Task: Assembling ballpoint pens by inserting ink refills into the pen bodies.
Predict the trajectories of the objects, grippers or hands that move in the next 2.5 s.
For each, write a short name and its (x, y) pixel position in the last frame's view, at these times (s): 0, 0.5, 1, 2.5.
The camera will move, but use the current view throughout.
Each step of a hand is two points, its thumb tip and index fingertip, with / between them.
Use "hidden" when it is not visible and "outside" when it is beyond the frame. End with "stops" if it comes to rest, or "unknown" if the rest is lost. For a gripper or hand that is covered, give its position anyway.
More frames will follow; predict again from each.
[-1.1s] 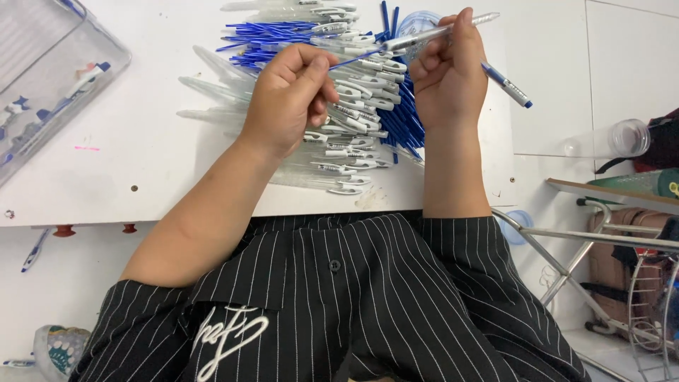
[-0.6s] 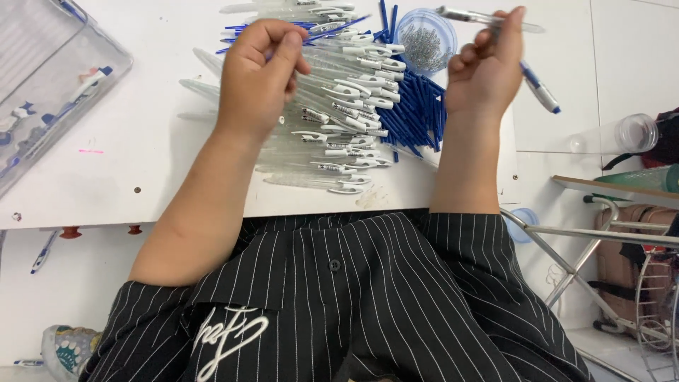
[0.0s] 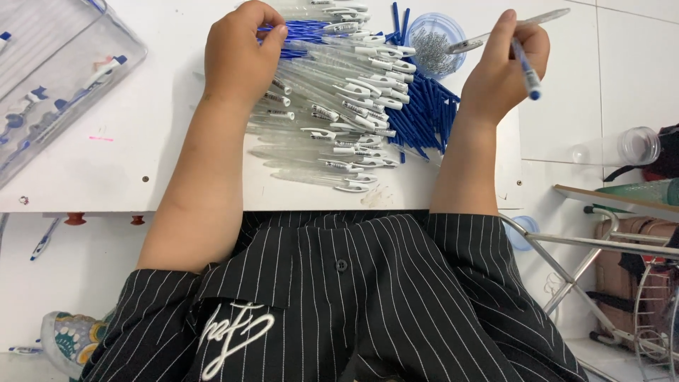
assembled blue and white pen: (522, 58) (395, 104) (383, 87) (414, 78)
left hand: (279, 27)/(283, 29) (262, 19)/(260, 23) unknown
right hand: (515, 16)/(502, 40) (363, 43)/(382, 57) (344, 64)/(361, 54) (355, 63)/(349, 47)

